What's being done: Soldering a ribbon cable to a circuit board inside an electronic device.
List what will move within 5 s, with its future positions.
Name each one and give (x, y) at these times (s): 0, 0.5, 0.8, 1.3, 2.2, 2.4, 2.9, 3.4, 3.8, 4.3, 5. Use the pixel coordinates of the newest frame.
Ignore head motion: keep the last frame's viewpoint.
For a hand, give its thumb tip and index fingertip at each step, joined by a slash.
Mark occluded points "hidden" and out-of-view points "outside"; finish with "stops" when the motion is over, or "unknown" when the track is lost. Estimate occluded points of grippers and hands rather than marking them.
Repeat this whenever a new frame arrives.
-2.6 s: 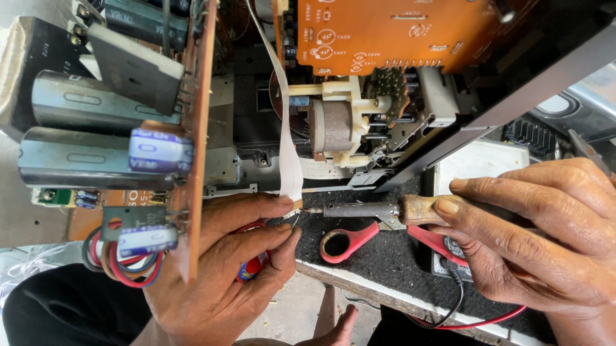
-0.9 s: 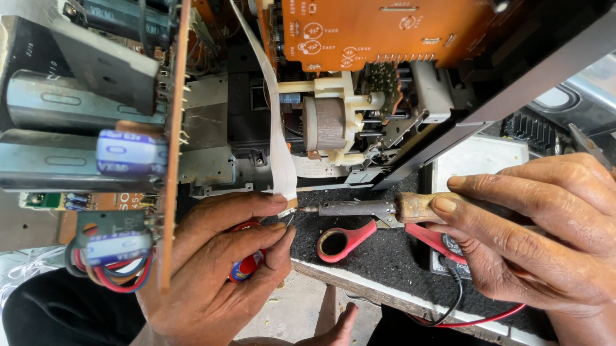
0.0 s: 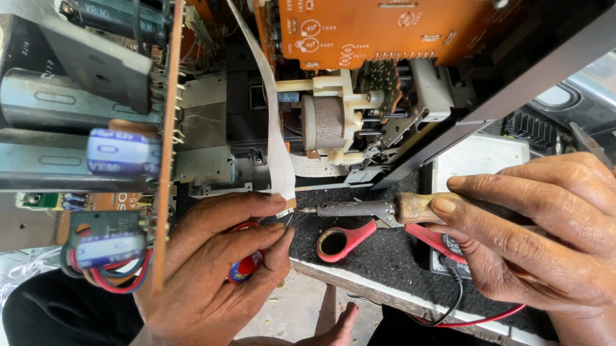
wooden-handled soldering iron: (413, 208) (413, 208) (413, 208) (417, 208) (413, 209) (410, 210) (420, 207) (453, 196) (527, 187) (542, 181) (515, 182)
red and blue solder wire spool: (244, 264) (244, 264) (244, 264) (244, 265) (244, 264) (244, 264) (242, 266) (247, 249) (306, 264) hidden hidden
white ribbon cable: (275, 135) (276, 134) (275, 135) (275, 135) (276, 135) (275, 135) (277, 127) (284, 125) stops
left hand: (286, 224)/(275, 230) (287, 225)/(276, 233) (288, 221)/(275, 233) (285, 222)/(274, 231) (287, 223)/(275, 231) (286, 223)/(274, 231) (280, 234)/(275, 234) (262, 233)/(250, 215) (320, 270)/(333, 246) (464, 273)/(472, 252) (419, 252)/(427, 261)
right hand: (455, 223)/(440, 202) (453, 221)/(443, 201) (455, 221)/(441, 201) (453, 221)/(445, 198) (457, 220)/(442, 200) (468, 228)/(439, 203) (452, 224)/(447, 195) (477, 214)/(485, 184) (554, 215)/(573, 171) (568, 214)/(596, 168) (540, 210)/(563, 167)

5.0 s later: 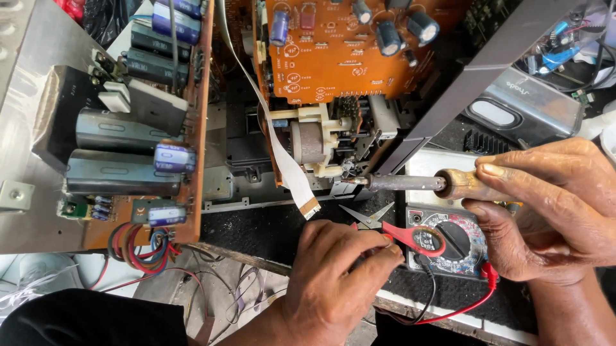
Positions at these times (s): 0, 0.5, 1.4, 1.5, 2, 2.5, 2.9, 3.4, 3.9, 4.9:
wooden-handled soldering iron: (457, 185) (456, 184) (438, 193) (441, 192) (444, 191) (446, 192) (442, 191) stops
left hand: (391, 247)/(398, 254) (355, 246)/(344, 240) (300, 218)/(279, 190) (297, 213)/(276, 196) (284, 214)/(288, 213) (276, 214)/(291, 203) (297, 215)/(295, 202) (295, 212)/(295, 201) (292, 217)/(293, 203) (291, 214)/(288, 204)
right hand: (476, 205)/(490, 171) (474, 205)/(489, 172) (454, 216)/(467, 177) (458, 212)/(471, 180) (464, 211)/(475, 182) (468, 210)/(478, 178) (465, 211)/(476, 182) stops

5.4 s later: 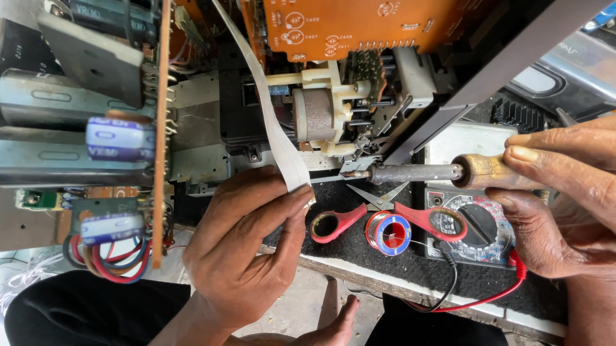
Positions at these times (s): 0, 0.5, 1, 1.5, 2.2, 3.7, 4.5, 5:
wooden-handled soldering iron: (475, 172) (475, 172) (471, 172) (459, 181) (433, 189) stops
white ribbon cable: (274, 130) (278, 128) (278, 128) (278, 128) (281, 128) (283, 128) stops
right hand: (503, 197)/(520, 157) (504, 198)/(519, 158) (499, 198)/(516, 157) (482, 201)/(497, 166) (458, 204)/(455, 176) (456, 203)/(453, 176) (461, 205)/(462, 173) (458, 205)/(459, 173)

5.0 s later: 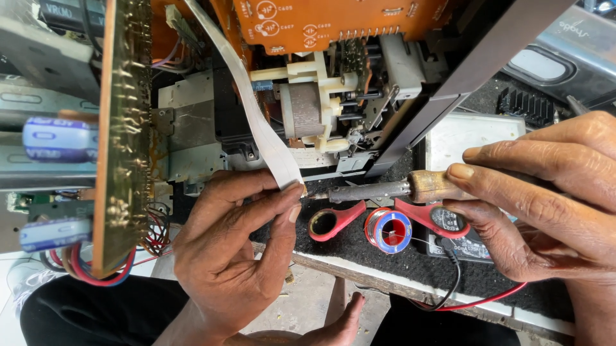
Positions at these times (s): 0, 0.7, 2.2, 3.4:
wooden-handled soldering iron: (426, 185) (427, 187) outside outside
white ribbon cable: (261, 130) (264, 129) (270, 140) (270, 208)
left hand: (288, 204)/(292, 191) (293, 206)/(278, 185) unknown
right hand: (455, 203)/(456, 170) (455, 200)/(451, 169) outside (448, 305)/(455, 301)

